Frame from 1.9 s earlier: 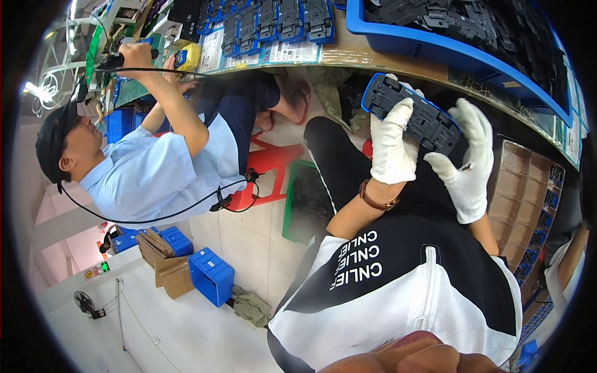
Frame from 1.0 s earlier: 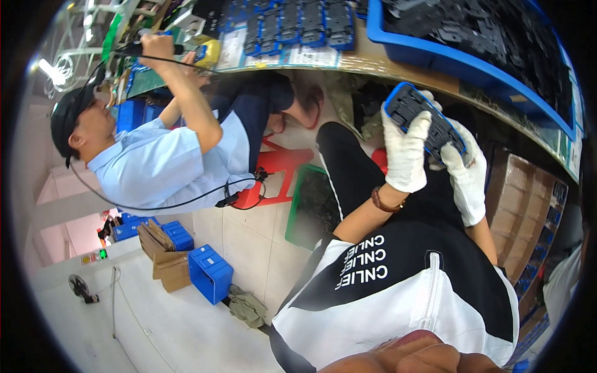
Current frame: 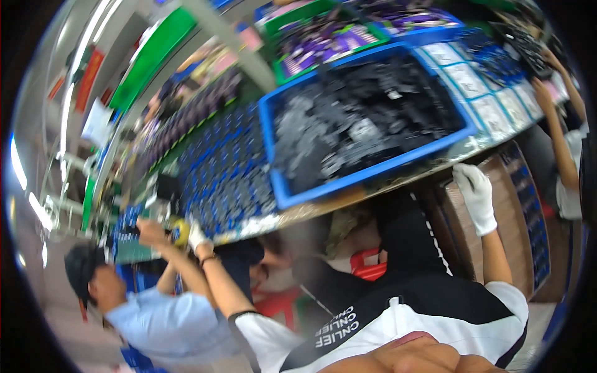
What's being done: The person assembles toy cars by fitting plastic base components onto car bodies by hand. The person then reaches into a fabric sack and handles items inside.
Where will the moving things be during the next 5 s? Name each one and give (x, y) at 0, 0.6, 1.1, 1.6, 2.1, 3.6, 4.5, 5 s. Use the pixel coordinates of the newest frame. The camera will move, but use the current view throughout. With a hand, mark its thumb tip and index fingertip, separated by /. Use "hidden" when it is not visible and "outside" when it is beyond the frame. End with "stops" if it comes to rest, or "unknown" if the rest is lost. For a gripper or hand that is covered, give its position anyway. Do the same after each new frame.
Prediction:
blue toy car body: hidden (503, 78) (456, 83) (359, 197) (357, 215) (354, 216) (341, 222) (191, 240)
black plastic base plate: hidden hidden hidden hidden (396, 97) (355, 214) (342, 221) (190, 239)
left hand: (193, 229)/(189, 222) (213, 233)/(208, 225) (418, 185)/(404, 147) (342, 203)/(344, 183) (329, 220)/(342, 193) (318, 229)/(341, 191) (338, 222)/(330, 208) (197, 238)/(181, 244)
right hand: (458, 174)/(456, 166) (502, 85)/(504, 83) (489, 111)/(488, 109) (408, 94)/(400, 75) (419, 99)/(403, 93) (377, 231)/(362, 210) (370, 238)/(366, 208) (395, 217)/(387, 204)

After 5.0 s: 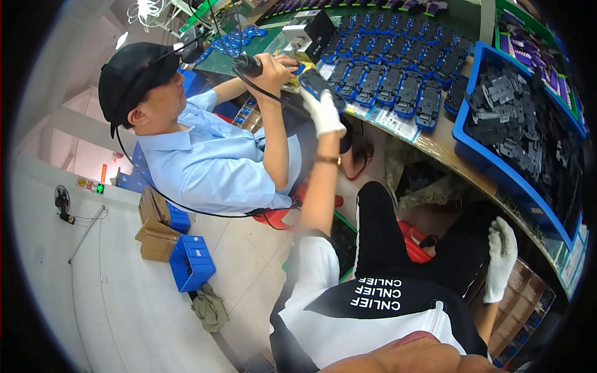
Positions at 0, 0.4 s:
blue toy car body: (318, 88) (334, 72)
black plastic base plate: (318, 86) (334, 70)
left hand: (327, 90)/(304, 83) (295, 71)/(293, 66)
right hand: (495, 236)/(499, 221) (512, 254)/(516, 243)

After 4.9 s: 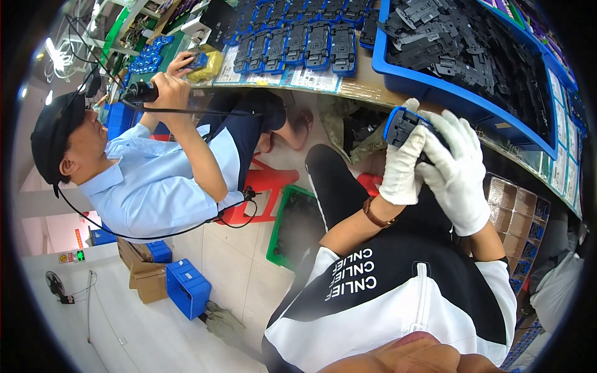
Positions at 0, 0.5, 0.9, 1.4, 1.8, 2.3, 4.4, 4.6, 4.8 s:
blue toy car body: (418, 136) (420, 143) (413, 142) (393, 136) (387, 145) (321, 115) (226, 64) stops
black plastic base plate: (420, 136) (420, 145) (413, 144) (393, 137) (385, 147) (320, 115) (225, 62) stops
left hand: (422, 134)/(412, 104) (419, 136)/(409, 105) (418, 136)/(407, 113) (392, 130)/(383, 113) (369, 118)/(367, 109) (306, 106)/(305, 98) (396, 169)/(395, 166) (390, 160)/(393, 162) (386, 157)/(393, 156)
right hand: (433, 165)/(430, 130) (445, 166)/(443, 136) (436, 168)/(437, 139) (414, 161)/(418, 135) (398, 168)/(405, 136) (396, 168)/(402, 134) (443, 216)/(451, 223) (409, 174)/(406, 169) (382, 166)/(383, 164)

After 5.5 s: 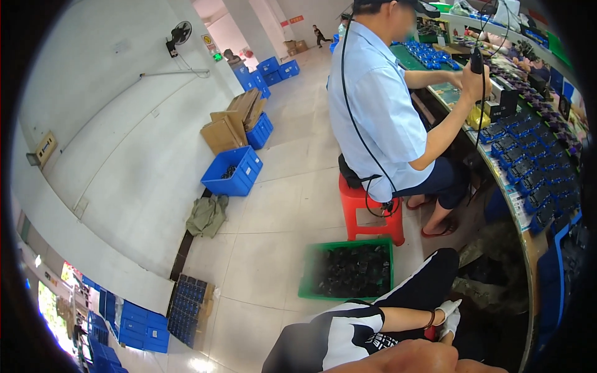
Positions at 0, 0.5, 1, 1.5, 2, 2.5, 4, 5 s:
left hand: (456, 294)/(459, 297) (454, 291)/(457, 294) (448, 291)/(452, 294) (456, 301)/(457, 307) (454, 297)/(453, 304) (455, 294)/(455, 305) stops

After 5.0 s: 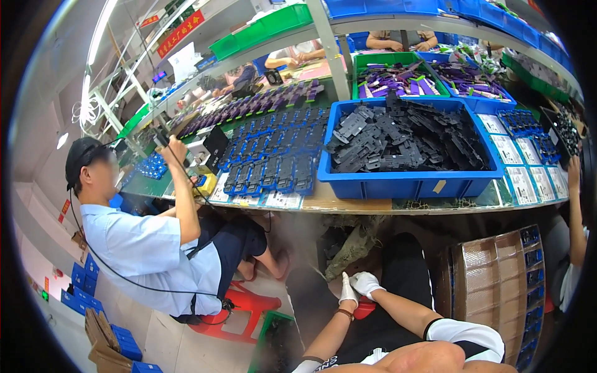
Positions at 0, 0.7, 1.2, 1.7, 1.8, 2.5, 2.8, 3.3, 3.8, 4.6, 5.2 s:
blue toy car body: hidden hidden hidden (525, 136) (530, 135) (356, 232) (334, 245) (321, 253) (342, 255) (345, 253) (352, 263)
black plastic base plate: hidden hidden hidden hidden hidden hidden hidden hidden hidden (379, 111) (384, 187)
left hand: (343, 272)/(360, 273) (342, 275)/(353, 279) (342, 278)/(352, 282) (354, 273)/(360, 279) (357, 271)/(363, 275) (321, 240)/(345, 217) (296, 255)/(319, 234) (286, 260)/(310, 237) (304, 254)/(333, 237) (307, 251)/(336, 234) (309, 259)/(341, 238)
right hand: (352, 279)/(353, 281) (508, 154)/(512, 145) (509, 139)/(515, 127) (517, 140)/(521, 140) (522, 140)/(524, 139) (391, 253)/(389, 241) (362, 157)/(359, 147) (355, 143)/(349, 129) (394, 131)/(383, 123) (380, 113)/(375, 93) (387, 204)/(382, 196)

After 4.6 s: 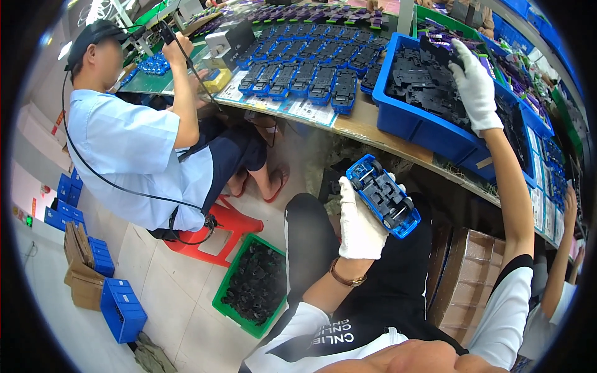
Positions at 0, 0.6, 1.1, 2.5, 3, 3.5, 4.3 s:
blue toy car body: (382, 196) (394, 211) (391, 215) (383, 203) (381, 201) (375, 193) (369, 200)
black plastic base plate: (454, 62) (457, 139) (443, 175) (449, 179) (383, 199) (375, 193) (370, 201)
left hand: (338, 181)/(376, 170) (345, 192)/(388, 177) (343, 197)/(386, 179) (336, 189)/(376, 174) (331, 199)/(371, 177) (377, 192)/(376, 179) (375, 195)/(366, 176)
right hand: (454, 64)/(457, 44) (456, 158)/(449, 147) (438, 178)/(421, 165) (442, 198)/(453, 172) (393, 226)/(391, 198) (391, 218)/(390, 194) (394, 225)/(398, 198)

